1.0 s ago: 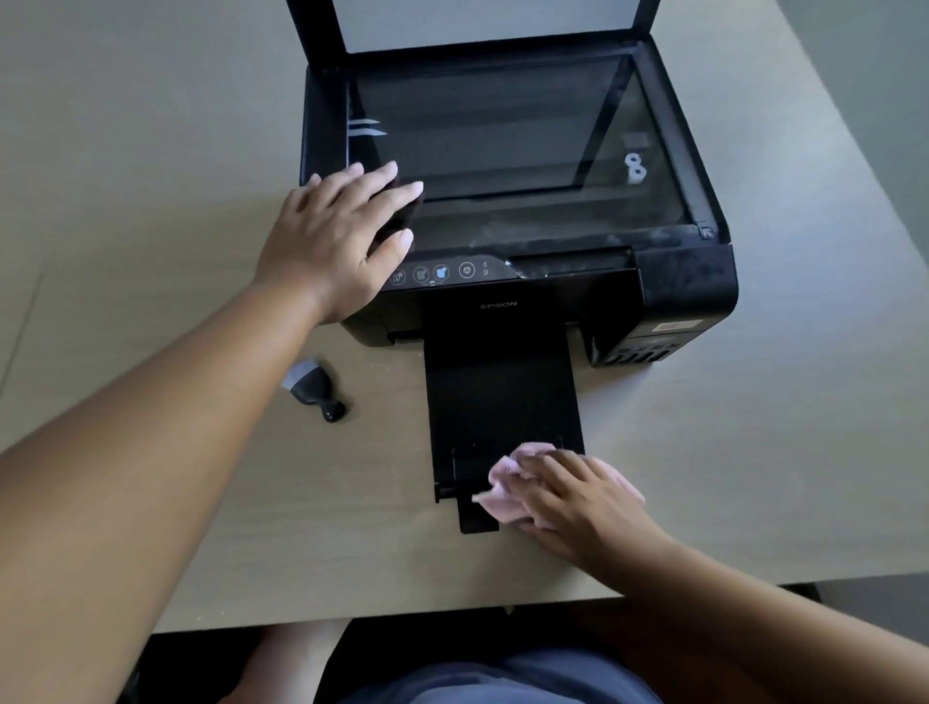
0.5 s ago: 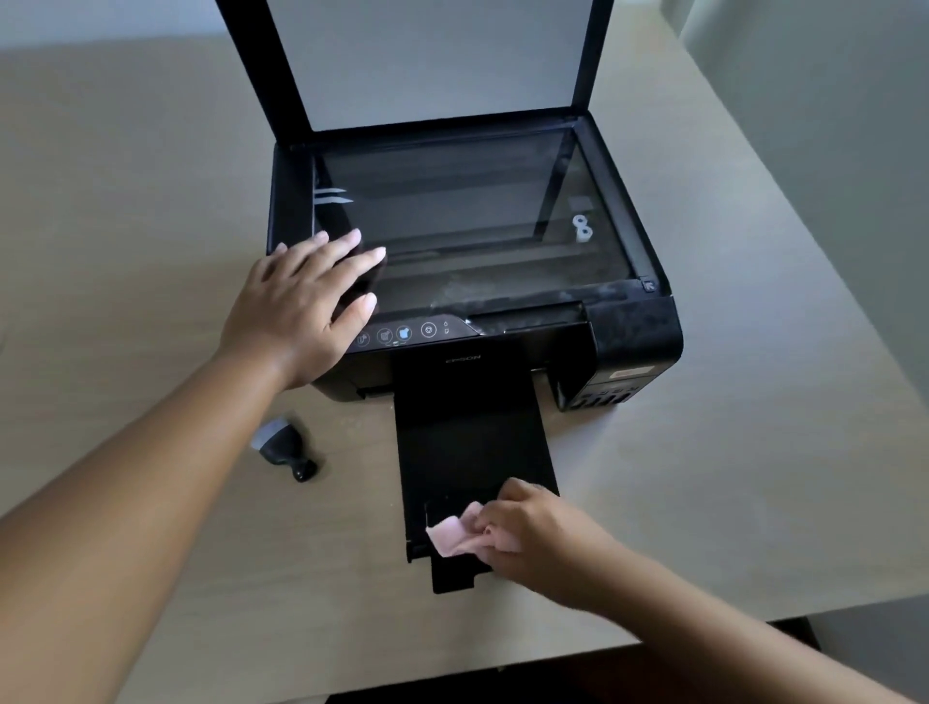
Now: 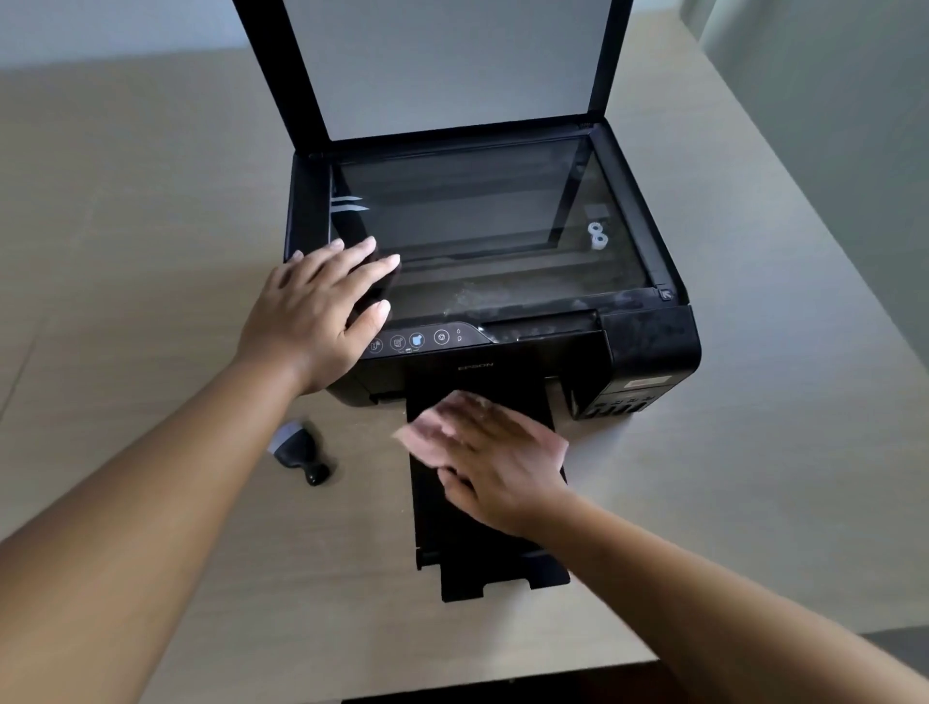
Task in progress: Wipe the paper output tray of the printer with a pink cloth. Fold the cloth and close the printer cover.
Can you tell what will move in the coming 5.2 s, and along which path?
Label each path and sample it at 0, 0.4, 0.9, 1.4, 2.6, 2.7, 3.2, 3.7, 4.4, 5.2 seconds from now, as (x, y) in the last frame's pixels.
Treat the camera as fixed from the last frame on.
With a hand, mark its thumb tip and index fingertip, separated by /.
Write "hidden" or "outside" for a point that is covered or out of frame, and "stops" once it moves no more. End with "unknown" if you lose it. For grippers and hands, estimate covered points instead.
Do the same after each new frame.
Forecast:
pink cloth: (467, 433) (446, 424) (449, 466) (460, 458) (489, 505) (544, 488) (511, 421) (444, 428) (516, 479) (345, 502)
left hand: (382, 303)/(390, 255) (381, 302)/(391, 256) (380, 299)/(390, 253) (380, 302)/(390, 255) (388, 307)/(394, 257) (387, 307)/(394, 258) (382, 308)/(391, 259) (381, 306)/(391, 259) (451, 514)/(452, 466) (198, 527)/(220, 506)
right hand: (448, 469)/(437, 429) (428, 449)/(423, 416) (436, 484)/(419, 475) (439, 464)/(410, 430) (490, 532)/(502, 489) (532, 486)/(560, 461) (492, 425)/(515, 395) (423, 449)/(420, 404) (554, 475)/(557, 430) (438, 464)/(421, 456)

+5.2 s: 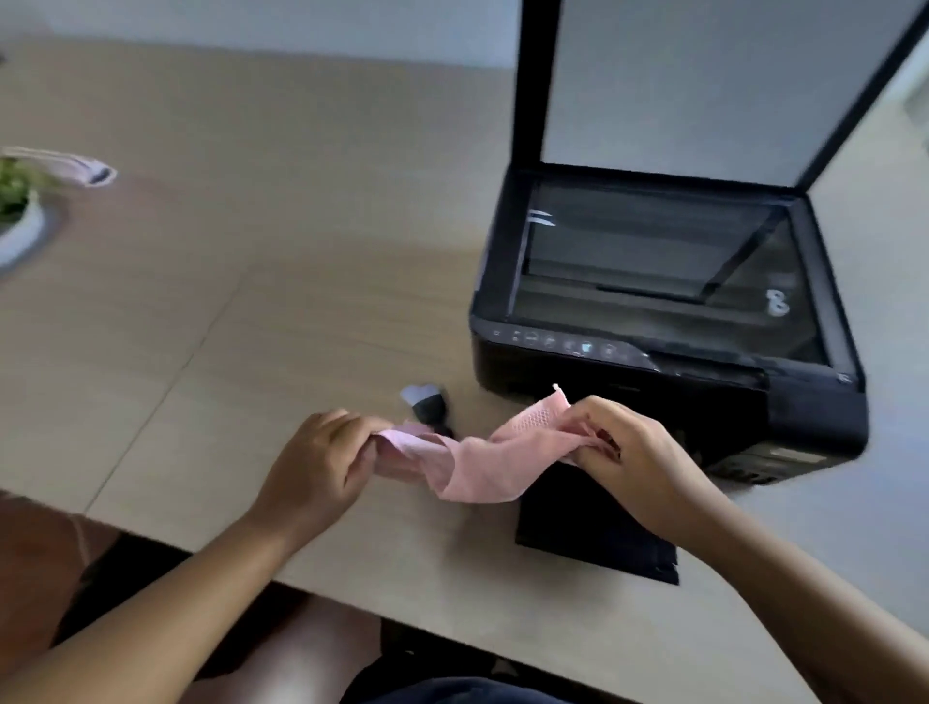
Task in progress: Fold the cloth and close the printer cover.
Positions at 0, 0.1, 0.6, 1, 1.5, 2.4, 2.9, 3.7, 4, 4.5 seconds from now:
pink cloth: (486, 459) (419, 440) (269, 428) (282, 435) (257, 458) (188, 472) (230, 468) hidden hidden hidden
printer scanner cover: (704, 87) (704, 87) (704, 87) (704, 87) (704, 87) (704, 87) (704, 87) (704, 87) (730, 9) (762, 47)
left hand: (370, 437)/(382, 429) (287, 429)/(303, 417) (160, 521)/(167, 519) (211, 384)/(221, 357) (176, 489)/(177, 476) (120, 475)/(134, 442) (210, 502)/(219, 465) (558, 153)/(564, 115) outside (683, 23)/(662, 6)
right hand: (574, 454)/(566, 441) (510, 425)/(491, 409) (374, 435)/(372, 444) (371, 369)/(382, 356) (348, 453)/(346, 453) (220, 452)/(226, 426) (254, 485)/(258, 448) (739, 128)/(732, 121) outside outside/(928, 17)

